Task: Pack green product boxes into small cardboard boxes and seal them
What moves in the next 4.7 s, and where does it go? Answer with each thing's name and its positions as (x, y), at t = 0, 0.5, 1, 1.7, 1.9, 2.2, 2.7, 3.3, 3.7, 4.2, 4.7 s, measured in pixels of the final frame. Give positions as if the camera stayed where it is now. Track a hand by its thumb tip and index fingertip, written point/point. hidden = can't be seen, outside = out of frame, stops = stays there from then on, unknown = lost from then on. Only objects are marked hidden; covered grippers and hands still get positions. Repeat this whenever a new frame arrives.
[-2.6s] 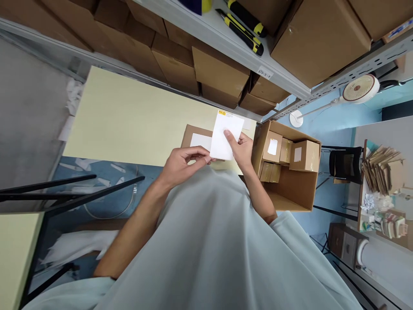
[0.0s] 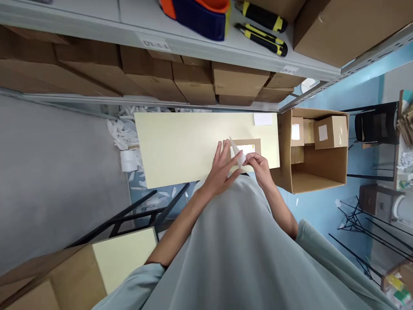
white shipping label with yellow corner: (237, 152) (256, 157) (252, 156) (247, 156) (248, 156) (249, 156) (253, 146) (247, 159) (243, 150) stops
left hand: (241, 171)/(243, 151) (262, 163)/(255, 151) (256, 162)/(249, 164) (250, 165)/(244, 164) (251, 165)/(245, 164) (250, 164)/(245, 163) (247, 163)/(239, 155) (238, 164)/(237, 163) (232, 156)/(232, 157) stops
right hand: (245, 156)/(245, 160) (267, 157)/(266, 161) (256, 173)/(255, 176) (260, 162)/(258, 162) (261, 158)/(260, 159) (260, 156)/(259, 158) (264, 150)/(264, 153) (259, 157)/(258, 159) (249, 147)/(248, 147) (248, 144)/(247, 146) (246, 143)/(247, 145)

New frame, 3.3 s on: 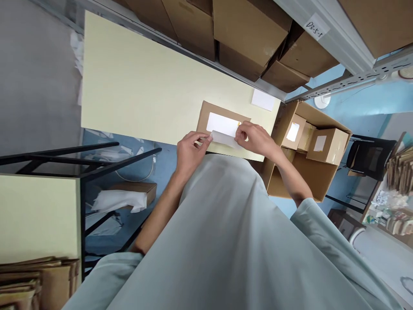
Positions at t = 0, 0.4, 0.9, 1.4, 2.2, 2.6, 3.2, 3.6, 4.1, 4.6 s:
white shipping label with yellow corner: (225, 139) (226, 128) (225, 126) (223, 126) (223, 126) (224, 126) stops
small sealed cardboard box: (223, 125) (223, 125) (223, 125) (223, 125) (223, 125) (223, 125) (223, 125) (223, 125) (223, 125) (222, 139)
left hand: (209, 138)/(210, 138) (207, 128)/(208, 129) (208, 127)/(209, 127) (207, 127)/(206, 127) (207, 129)/(207, 123) (225, 134)/(226, 120) (225, 134)/(224, 119) (217, 132)/(218, 117) (210, 141)/(210, 123) (206, 149)/(206, 130)
right hand: (239, 138)/(237, 141) (232, 123)/(232, 124) (233, 121)/(231, 123) (232, 120)/(231, 123) (233, 121)/(229, 120) (228, 129)/(227, 117) (230, 133)/(231, 120) (235, 135)/(237, 123) (241, 141)/(248, 134) (236, 153)/(241, 146)

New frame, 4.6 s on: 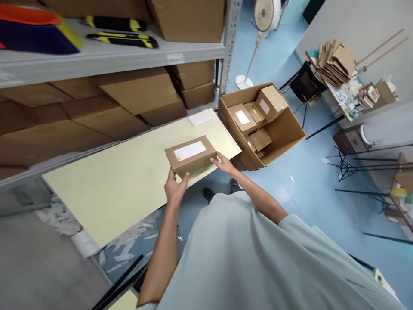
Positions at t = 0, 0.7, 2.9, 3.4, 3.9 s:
white shipping label with yellow corner: (190, 151) (269, 150) hidden hidden hidden
small sealed cardboard box: (191, 157) (268, 157) (260, 151) (258, 152) (262, 145)
left hand: (189, 172)/(178, 163) (264, 164)/(253, 155) (260, 156)/(255, 157) (262, 156)/(258, 156) (264, 150)/(259, 150)
right hand: (211, 157)/(212, 151) (288, 169)/(285, 158) (266, 150)/(264, 149) (265, 152)/(263, 151) (269, 149)/(267, 148)

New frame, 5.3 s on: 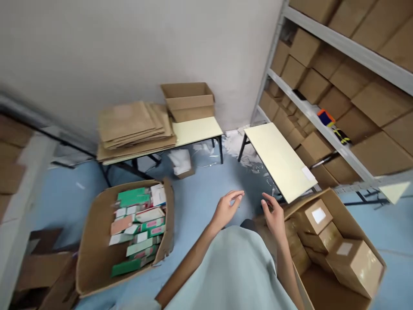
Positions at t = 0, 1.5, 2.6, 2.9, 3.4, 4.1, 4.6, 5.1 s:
green product box with pink bottle picture: (141, 237) (141, 237) (141, 237) (139, 243) (133, 243) (66, 232) (147, 178) (215, 146)
left hand: (242, 195)/(247, 194) (68, 199)/(77, 194) (123, 246)/(126, 248) (128, 248)/(136, 249) (121, 246)/(131, 246) (45, 248)/(61, 244) (122, 189)/(132, 182) (205, 147)/(213, 147)
right hand: (264, 201)/(261, 194) (66, 196)/(63, 197) (121, 246)/(127, 241) (128, 246)/(139, 238) (122, 246)/(132, 237) outside (122, 130)/(132, 130) (238, 119)/(234, 122)

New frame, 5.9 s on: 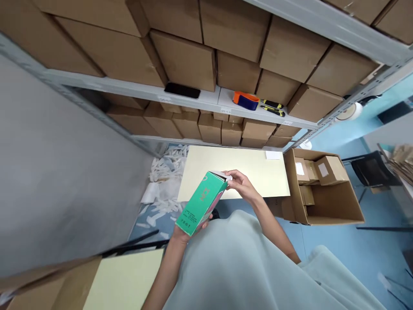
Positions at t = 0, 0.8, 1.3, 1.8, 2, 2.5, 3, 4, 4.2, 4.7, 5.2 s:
green product box with pink bottle picture: (202, 203) (207, 174) (213, 163) (217, 165) (217, 172) (222, 173) (215, 175) (210, 173) (213, 173) (208, 183) (210, 180)
left hand: (194, 207)/(203, 205) (199, 185)/(211, 184) (210, 172)/(215, 173) (212, 178)/(209, 169) (211, 183)/(212, 175) (215, 183)/(215, 176) (205, 187)/(211, 181) (199, 186)/(206, 180) (202, 185)/(204, 176) (197, 194)/(203, 187) (204, 194)/(204, 184)
right hand: (227, 183)/(225, 177) (228, 162)/(226, 158) (223, 150)/(225, 144) (225, 154)/(226, 151) (226, 158)/(226, 155) (224, 157)/(225, 156) (227, 161)/(227, 155) (220, 161)/(223, 155) (220, 162)/(225, 157) (219, 167)/(219, 162) (214, 167)/(220, 161)

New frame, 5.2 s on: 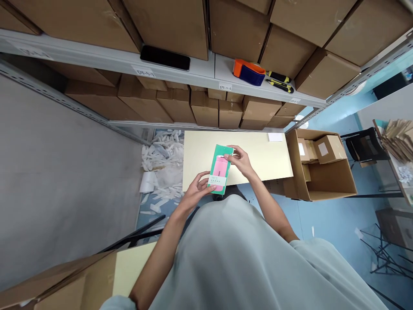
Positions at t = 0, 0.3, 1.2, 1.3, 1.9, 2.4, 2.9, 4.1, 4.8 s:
green product box with pink bottle picture: (220, 170) (218, 172) (214, 168) (215, 174) (224, 156) (217, 168) (216, 155) (203, 154) (194, 150)
left hand: (216, 185)/(212, 173) (208, 187)/(212, 177) (199, 158)/(210, 162) (202, 157)/(212, 162) (207, 166)/(206, 162) (216, 155)/(215, 156) (210, 172)/(199, 159) (204, 167)/(195, 164) (201, 159)/(193, 157)
right hand: (223, 156)/(226, 148) (229, 155)/(227, 145) (211, 182)/(210, 173) (211, 188)/(209, 184) (235, 143)/(236, 147) (219, 170)/(212, 175) (226, 143)/(232, 144) (203, 141)/(208, 140) (196, 138)/(194, 136)

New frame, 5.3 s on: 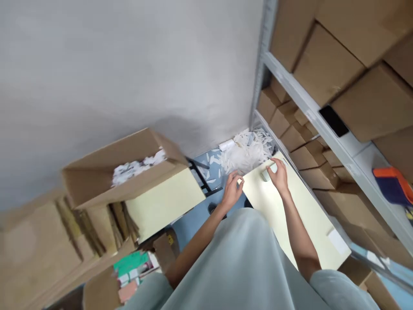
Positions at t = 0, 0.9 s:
left hand: (241, 182)/(243, 181) (56, 285)/(65, 281)
right hand: (267, 167)/(268, 160) (100, 251)/(110, 239)

